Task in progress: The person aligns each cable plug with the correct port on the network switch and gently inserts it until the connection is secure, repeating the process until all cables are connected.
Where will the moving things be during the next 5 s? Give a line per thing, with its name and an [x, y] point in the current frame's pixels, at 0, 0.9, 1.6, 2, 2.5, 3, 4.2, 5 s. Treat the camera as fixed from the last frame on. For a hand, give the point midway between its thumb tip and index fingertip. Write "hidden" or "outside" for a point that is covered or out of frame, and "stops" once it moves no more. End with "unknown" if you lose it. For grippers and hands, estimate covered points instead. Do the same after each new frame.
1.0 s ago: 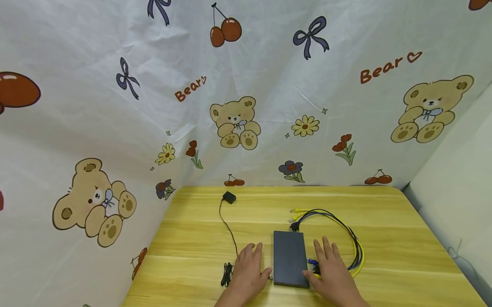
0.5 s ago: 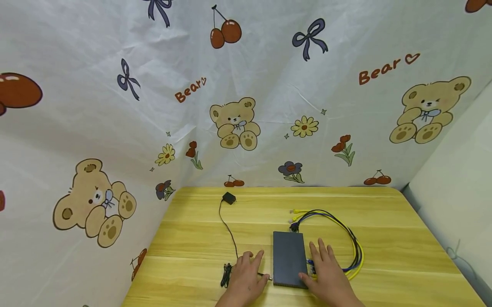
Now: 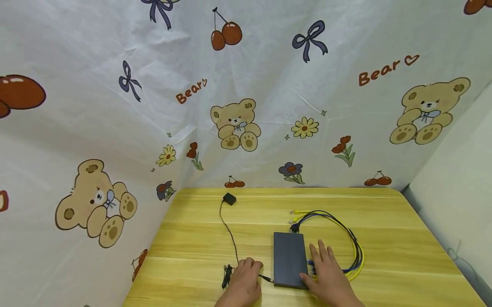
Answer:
black power adapter with cord: [234, 240] [233, 240] [233, 240] [234, 240] [234, 239] [237, 240] [244, 239] [248, 240]
left hand: [263, 277] [261, 280] [260, 280] [265, 278] [255, 275] [252, 275] [267, 272] [267, 271]
right hand: [309, 262] [305, 263] [300, 267] [289, 272] [289, 272] [289, 272] [269, 276] [276, 273]

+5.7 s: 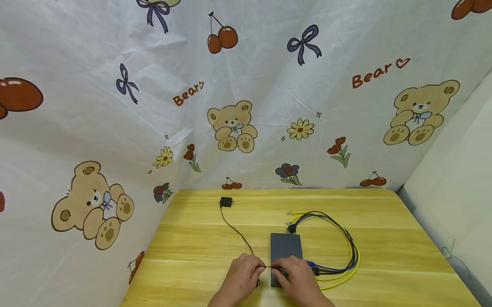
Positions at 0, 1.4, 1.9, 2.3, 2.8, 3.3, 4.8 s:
right hand: [275, 272] [276, 272] [284, 262] [281, 264] [280, 270] stops

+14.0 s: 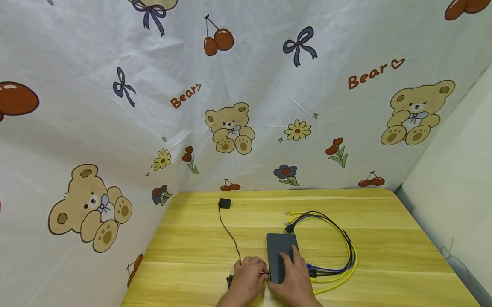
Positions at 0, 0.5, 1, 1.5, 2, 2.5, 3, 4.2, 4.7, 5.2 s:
left hand: [272, 278] [272, 277] [269, 281] [268, 281] [265, 280] [265, 275] [285, 270] [298, 262] [298, 258] [292, 257]
right hand: [278, 270] [277, 269] [277, 270] [276, 271] [299, 257] [306, 268] [305, 267] [306, 263] stops

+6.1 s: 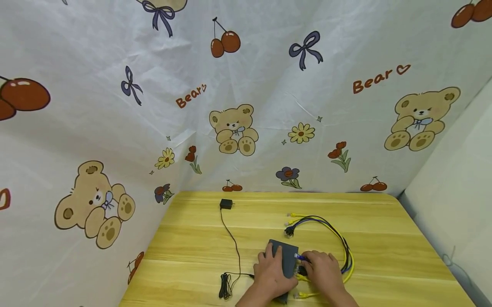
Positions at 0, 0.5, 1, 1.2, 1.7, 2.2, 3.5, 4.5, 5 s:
right hand: [305, 263] [306, 264] [306, 264] [305, 263] [306, 263] [306, 264] [302, 274] [306, 275] [307, 279]

